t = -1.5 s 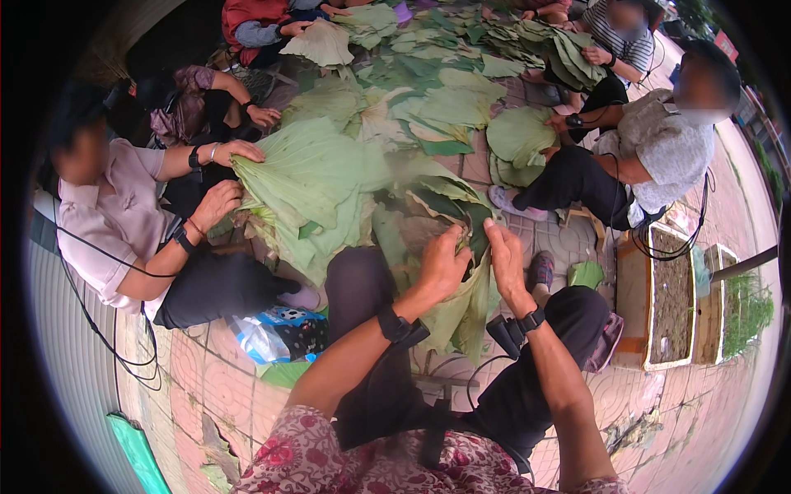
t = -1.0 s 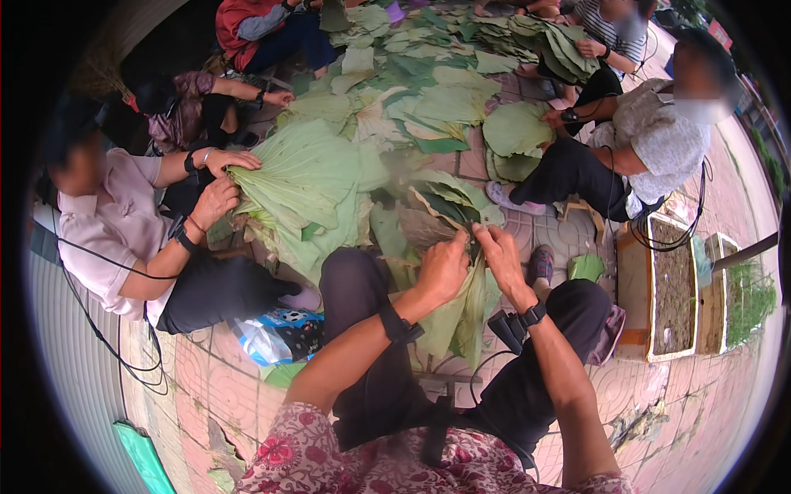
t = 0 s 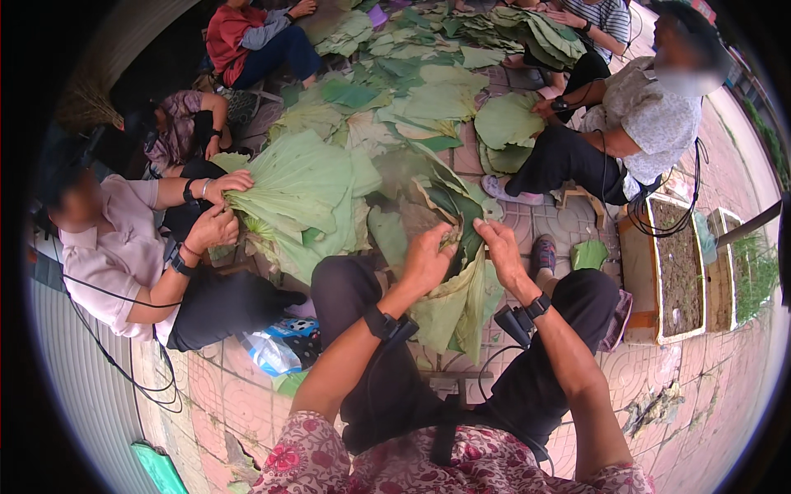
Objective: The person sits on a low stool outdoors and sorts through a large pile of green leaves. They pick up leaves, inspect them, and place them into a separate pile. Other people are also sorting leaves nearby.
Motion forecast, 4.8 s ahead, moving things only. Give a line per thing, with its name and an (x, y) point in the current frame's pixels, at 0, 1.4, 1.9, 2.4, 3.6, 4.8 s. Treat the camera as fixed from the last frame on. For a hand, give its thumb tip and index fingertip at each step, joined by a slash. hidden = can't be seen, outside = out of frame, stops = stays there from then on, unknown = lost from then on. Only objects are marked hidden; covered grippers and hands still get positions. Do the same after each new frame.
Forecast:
bunch of lotus leaves: (450, 257) (451, 257) (446, 262) (450, 270) (442, 266) (453, 363)
left hand: (453, 249)/(451, 231) (456, 240)/(456, 234) (446, 233)/(449, 241) (446, 233)/(448, 241) (438, 232)/(431, 221) (455, 355)/(454, 339)
right hand: (476, 221)/(477, 241) (475, 232)/(478, 241) (464, 246)/(471, 237) (452, 255)/(468, 238) (461, 231)/(451, 223) (476, 260)/(476, 262)

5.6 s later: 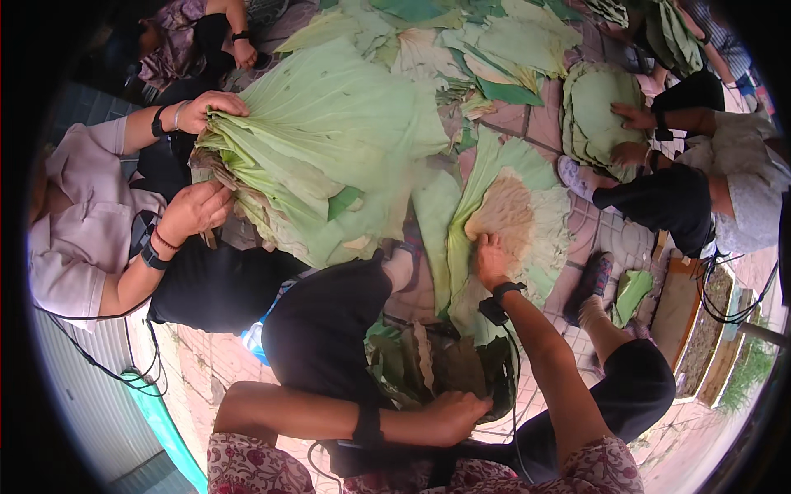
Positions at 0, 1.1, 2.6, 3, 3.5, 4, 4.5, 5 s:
bunch of lotus leaves: (442, 368) (519, 295) (503, 325) (503, 317) (497, 319) (491, 322) (495, 290) (519, 280)
lotus leaf with a brown patch: (509, 225) (677, 335) outside outside outside outside outside outside
left hand: (464, 420)/(482, 408) (510, 267)/(504, 247) (529, 285)/(519, 261) (520, 275)/(508, 251) (526, 284)/(513, 256) (513, 281)/(468, 243) (497, 289)/(484, 258) (492, 304)/(496, 275)
right hand: (478, 254)/(485, 238) (646, 244)/(645, 244) (547, 318)/(545, 300) (524, 333)/(540, 293) (513, 330)/(538, 285) (485, 351)/(506, 303) (555, 310)/(558, 286) (592, 324)/(613, 298)

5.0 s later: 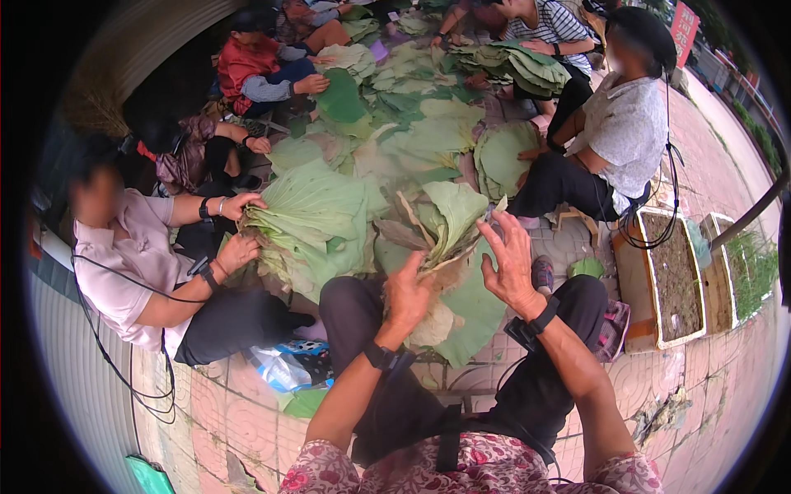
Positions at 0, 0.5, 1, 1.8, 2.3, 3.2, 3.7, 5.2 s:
bunch of lotus leaves: (438, 253) (435, 252) (440, 259) (438, 259) (443, 265) (445, 265) (443, 260) (446, 272)
lotus leaf with a brown patch: (439, 296) (434, 298) (427, 314) (426, 314) (422, 316) (416, 317) (410, 299) (411, 298)
left hand: (428, 275)/(422, 254) (424, 274)/(418, 251) (434, 283)/(434, 260) (432, 279)/(425, 259) (438, 287)/(439, 263) (435, 290)/(442, 267) (422, 284)/(434, 255) (430, 292)/(449, 267)
right hand: (495, 259)/(484, 227) (483, 272)/(479, 260) (485, 272)/(465, 237) (481, 265)/(475, 251) (485, 275)/(473, 247) (486, 279)/(469, 251) (485, 273)/(475, 258) (481, 298)/(471, 263)

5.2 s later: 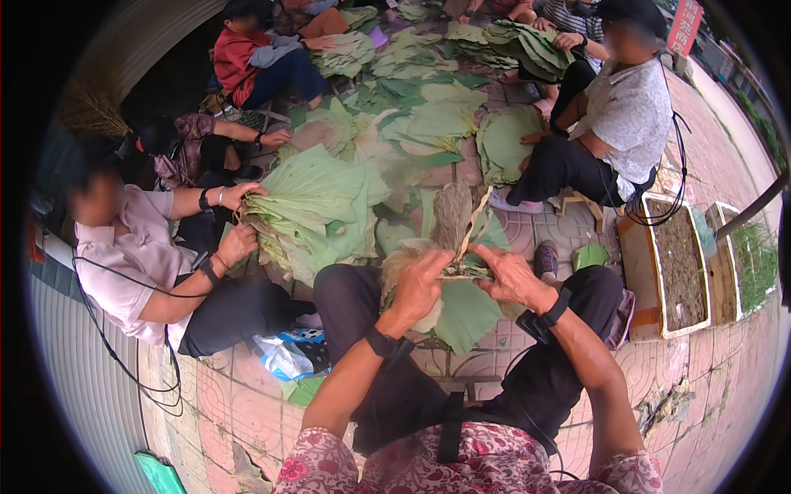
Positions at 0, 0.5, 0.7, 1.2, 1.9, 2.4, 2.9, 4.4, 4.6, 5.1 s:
bunch of lotus leaves: (447, 257) (451, 258) (449, 260) (448, 261) (451, 265) (449, 267) (445, 272) (459, 256) (480, 263) (489, 282)
lotus leaf with a brown patch: (412, 284) (413, 285) (411, 287) (410, 288) (412, 289) (410, 291) (415, 296) (460, 242) (480, 257) (486, 270)
left hand: (431, 277)/(450, 252) (429, 279)/(449, 249) (434, 278)/(451, 253) (428, 278)/(447, 250) (436, 283)/(456, 259) (436, 282)/(455, 256) (436, 282)/(451, 255) (454, 264)/(451, 244) (475, 269)/(473, 247) (489, 268)/(489, 249)
right hand: (483, 283)/(473, 248) (486, 275)/(478, 244) (483, 277)/(475, 241) (483, 274)/(474, 251) (481, 286)/(470, 256) (484, 280)/(474, 257) (481, 280)/(471, 240) (462, 247)/(472, 221) (459, 250)/(472, 232) (477, 227)/(473, 236)

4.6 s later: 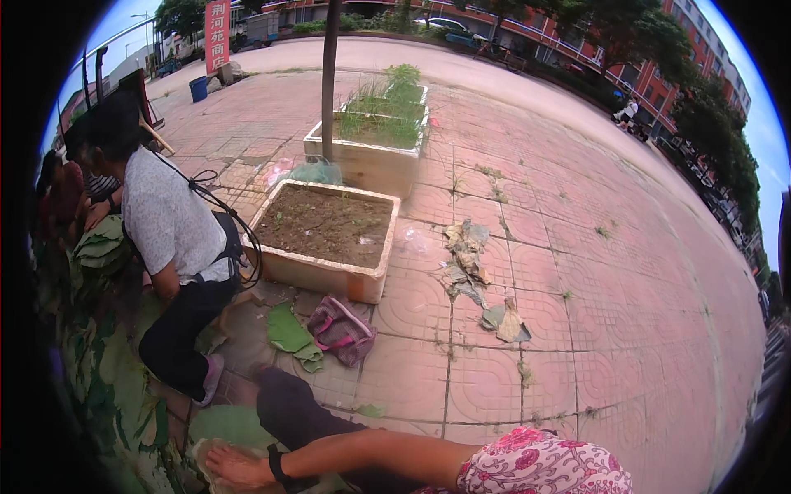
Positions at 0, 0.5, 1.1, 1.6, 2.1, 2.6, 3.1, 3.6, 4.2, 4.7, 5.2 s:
bunch of lotus leaves: (241, 475) (259, 475) (269, 489) (267, 492) outside outside outside outside outside hidden hidden
lotus leaf with a brown patch: (235, 473) (247, 474) (261, 492) (262, 493) outside outside outside outside hidden hidden hidden
left hand: (242, 489)/(224, 479) (242, 480)/(226, 469) (241, 487)/(228, 477) (242, 493)/(231, 485) outside/(227, 489) outside/(218, 492) outside/(233, 493) outside unknown
right hand: (228, 486)/(213, 467) (207, 466)/(218, 464) (211, 473)/(240, 475) (216, 475)/(230, 478) (211, 475)/(229, 483) (218, 480)/(223, 475) (218, 473)/(230, 469) (190, 438)/(202, 440) (194, 454)/(206, 451) (203, 468)/(217, 463) (213, 480)/(223, 472)

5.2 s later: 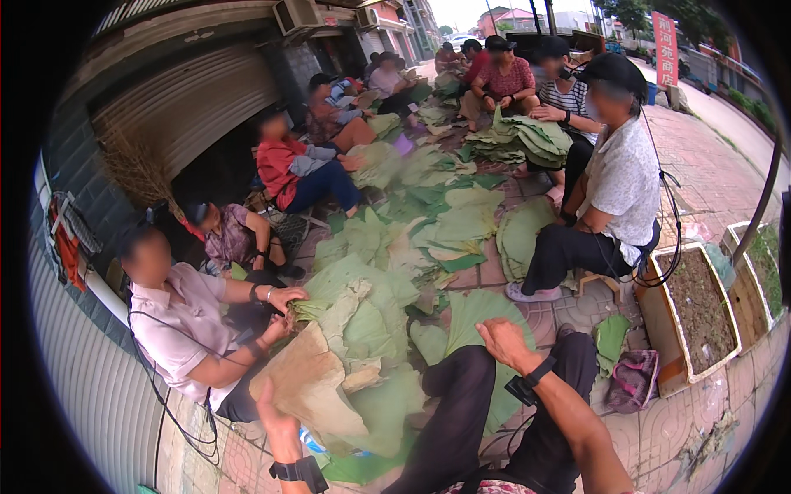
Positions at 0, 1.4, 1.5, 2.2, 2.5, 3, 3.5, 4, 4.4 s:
bunch of lotus leaves: (340, 370) (350, 390) (350, 404) (350, 437) (352, 431) (346, 421) (348, 412) (329, 376) (299, 304)
lotus leaf with a brown patch: (305, 383) (331, 382) (333, 395) (352, 436) (347, 430) (335, 420) (334, 414) (303, 381) (264, 304)
left hand: (267, 378)/(277, 368) (280, 407)/(290, 404) (292, 409)/(295, 403) (334, 428)/(326, 417) (332, 425)/(325, 416) (307, 411)/(294, 400) (301, 403)/(298, 398) (288, 400)/(253, 389) (327, 431)/(309, 422)
right hand: (479, 327)/(487, 334) (448, 351)/(458, 353) (452, 351)/(462, 352) (477, 337)/(487, 341) (475, 338)/(484, 341) (475, 339)/(485, 342) stops

